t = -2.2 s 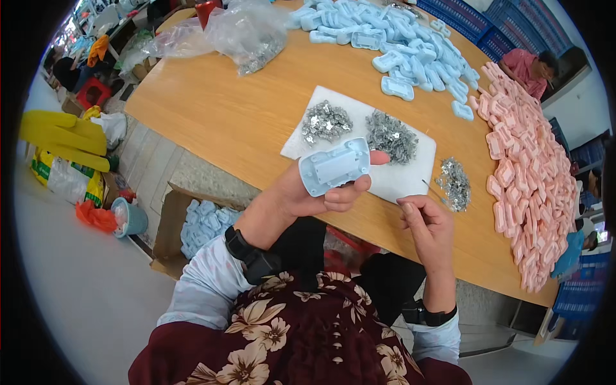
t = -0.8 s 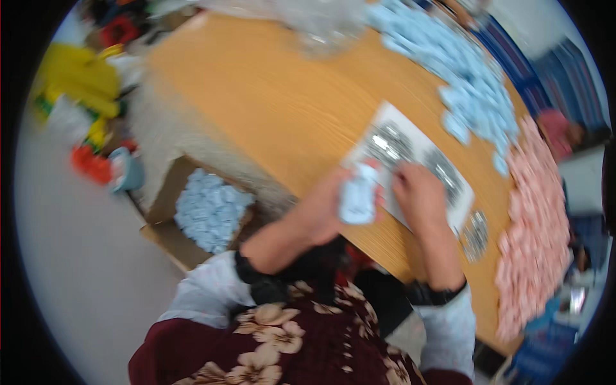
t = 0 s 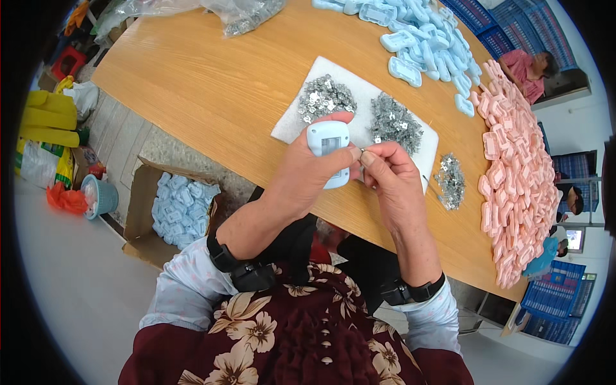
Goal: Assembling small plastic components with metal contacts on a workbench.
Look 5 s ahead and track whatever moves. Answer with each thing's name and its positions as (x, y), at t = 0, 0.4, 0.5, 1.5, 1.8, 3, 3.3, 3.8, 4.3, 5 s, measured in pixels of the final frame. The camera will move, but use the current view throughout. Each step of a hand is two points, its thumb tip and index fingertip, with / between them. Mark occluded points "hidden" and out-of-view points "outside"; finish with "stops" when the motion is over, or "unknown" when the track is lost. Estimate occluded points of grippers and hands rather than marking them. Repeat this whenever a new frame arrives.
light blue plastic shell: (329, 154) (334, 164) (336, 166) (356, 188) (362, 198) (295, 157) (269, 144) (299, 145) (314, 149) (318, 173)
small metal contact: (361, 151) (365, 163) (365, 167) (377, 206) (386, 193) hidden hidden hidden hidden hidden
small metal contact: hidden hidden hidden hidden hidden hidden hidden hidden (341, 154) (355, 163)
left hand: (354, 150)/(349, 120) (360, 166)/(359, 136) (362, 171)/(362, 140) (363, 144)/(376, 138) (372, 177)/(386, 176) (287, 133)/(297, 121) (254, 123)/(271, 108) (304, 144)/(312, 116) (335, 148)/(337, 122) (306, 133)/(341, 141)
right hand: (367, 156)/(364, 154) (374, 164)/(367, 163) (376, 164)/(369, 166) (384, 206)/(383, 206) (394, 194)/(389, 192) (369, 130)/(365, 126) (341, 135)/(341, 127) (349, 139)/(350, 134) (358, 159)/(356, 155) (365, 167)/(364, 167)

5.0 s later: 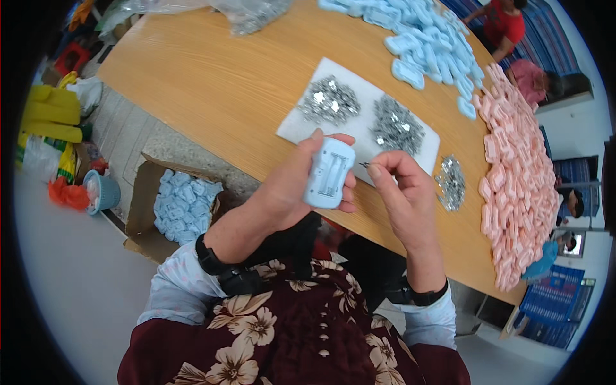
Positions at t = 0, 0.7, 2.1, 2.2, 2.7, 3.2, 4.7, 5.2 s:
light blue plastic shell: (329, 173) (343, 191) (346, 212) (340, 214) (319, 170) (337, 172) (359, 190) (366, 193)
small metal contact: (365, 165) (359, 177) hidden hidden hidden hidden hidden hidden
small metal contact: hidden hidden hidden hidden (400, 158) (389, 165) hidden hidden
left hand: (319, 134)/(352, 143) (339, 155)/(365, 168) (358, 197)/(370, 184) (355, 199)/(369, 183) (326, 154)/(338, 137) (350, 166)/(355, 141) (362, 163)/(377, 168) (364, 182)/(374, 156)
right hand: (375, 170)/(373, 169) (364, 184)/(371, 182) (367, 204)/(368, 187) (363, 204)/(365, 189) (405, 168)/(408, 160) (393, 172)/(396, 165) (386, 182)/(390, 166) (385, 181)/(382, 174)

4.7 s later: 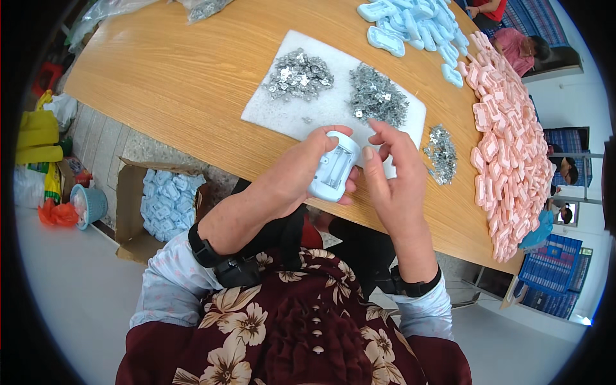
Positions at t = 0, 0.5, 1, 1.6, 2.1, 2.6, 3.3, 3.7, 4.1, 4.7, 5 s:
light blue plastic shell: (334, 167) (342, 169) (323, 170) (326, 179) (276, 169) (145, 201) hidden hidden hidden hidden hidden
light blue plastic shell: (386, 40) (386, 40) (386, 40) (386, 40) (386, 40) (386, 40) (386, 40) (388, 41) (378, 25) (404, 72) (389, 145)
left hand: (334, 137)/(353, 141) (338, 158)/(347, 128) (334, 148)/(360, 136) (334, 150)/(366, 142) (273, 145)/(328, 128) (135, 193)/(141, 178) outside (384, 50)/(392, 38) (370, 32)/(380, 25) (418, 95)/(416, 78) (410, 157)/(404, 142)
right hand: (363, 155)/(366, 137) (362, 155)/(358, 147) (354, 163)/(352, 151) (355, 161)/(352, 161) (375, 159)/(360, 158) (390, 165)/(379, 166) (383, 184)/(378, 183) (372, 190)/(371, 187) (419, 178)/(418, 172) (430, 153)/(430, 149) (424, 164)/(423, 155)

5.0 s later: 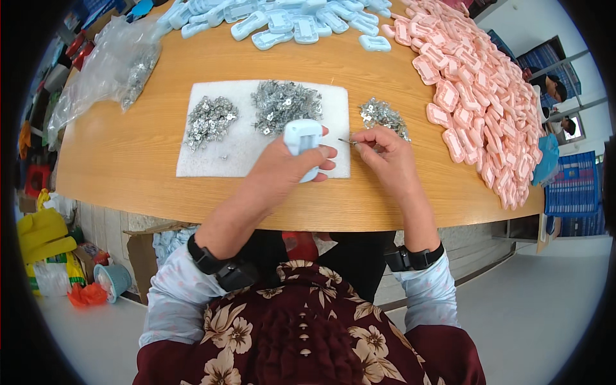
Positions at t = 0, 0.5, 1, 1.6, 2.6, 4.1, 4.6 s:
light blue plastic shell: (303, 147) (351, 128) (353, 113) (351, 107) (329, 152) (315, 156) (306, 155)
small metal contact: (353, 141) (365, 141) (370, 133) (371, 132) (362, 161) (340, 175) (332, 173)
left hand: (327, 150)/(325, 136) (359, 140)/(353, 120) (364, 127)/(359, 109) (358, 117)/(349, 101) (355, 154)/(355, 145) (336, 175)/(339, 153) (324, 169)/(322, 148)
right hand: (363, 148)/(359, 139) (370, 147)/(363, 140) (377, 137)/(371, 132) (376, 133)/(372, 131) (371, 166)/(375, 162) (344, 177)/(342, 178) (340, 177)/(341, 176)

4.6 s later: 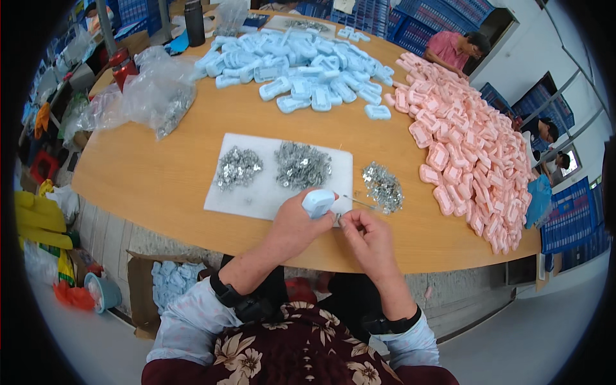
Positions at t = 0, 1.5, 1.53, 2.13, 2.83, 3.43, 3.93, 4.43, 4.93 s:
light blue plastic shell: (318, 203) (305, 236) (306, 236) (312, 242) (318, 235) (293, 237) (297, 231) (301, 235) (307, 222)
left hand: (332, 215)/(330, 199) (295, 205)/(323, 218) (296, 207)/(323, 219) (304, 216)/(315, 211) (309, 229)/(318, 205) (296, 220)/(317, 203) (301, 213)/(320, 201) (303, 211)/(327, 204) (308, 205)/(325, 189)
right hand: (343, 223)/(345, 222) (319, 227)/(318, 217) (320, 227)/(320, 216) (323, 225)/(321, 221) (318, 230)/(324, 214) (313, 229)/(314, 218) (329, 221)/(328, 217) (320, 222)/(319, 222) (333, 221)/(331, 211)

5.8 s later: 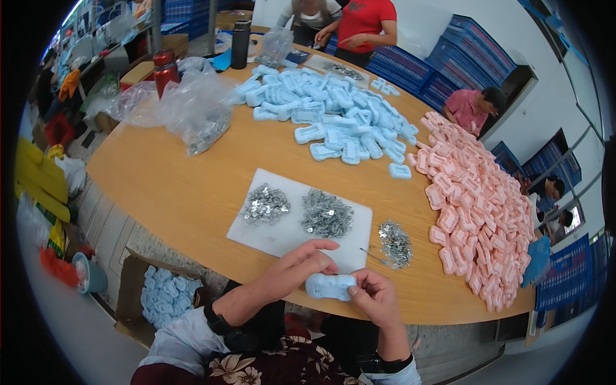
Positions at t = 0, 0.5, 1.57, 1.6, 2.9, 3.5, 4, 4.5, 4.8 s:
light blue plastic shell: (331, 287) (338, 272) (343, 281) (342, 281) (351, 276) (347, 279) (346, 281) (449, 227) (384, 280)
left hand: (321, 257)/(331, 243) (313, 149)/(308, 135) (316, 176)/(315, 162) (314, 175)/(312, 162) (205, 226)/(204, 225) (288, 128)/(285, 117) (287, 218)/(287, 206) (229, 224)/(229, 216) (239, 222)/(237, 215)
right hand: (352, 287)/(351, 279) (357, 275)/(356, 269) (363, 281)/(361, 278) (363, 281)/(360, 277) (368, 276)/(365, 272) (364, 281)/(363, 275) (368, 281)/(366, 276) (463, 228)/(451, 221) (406, 277)/(401, 272)

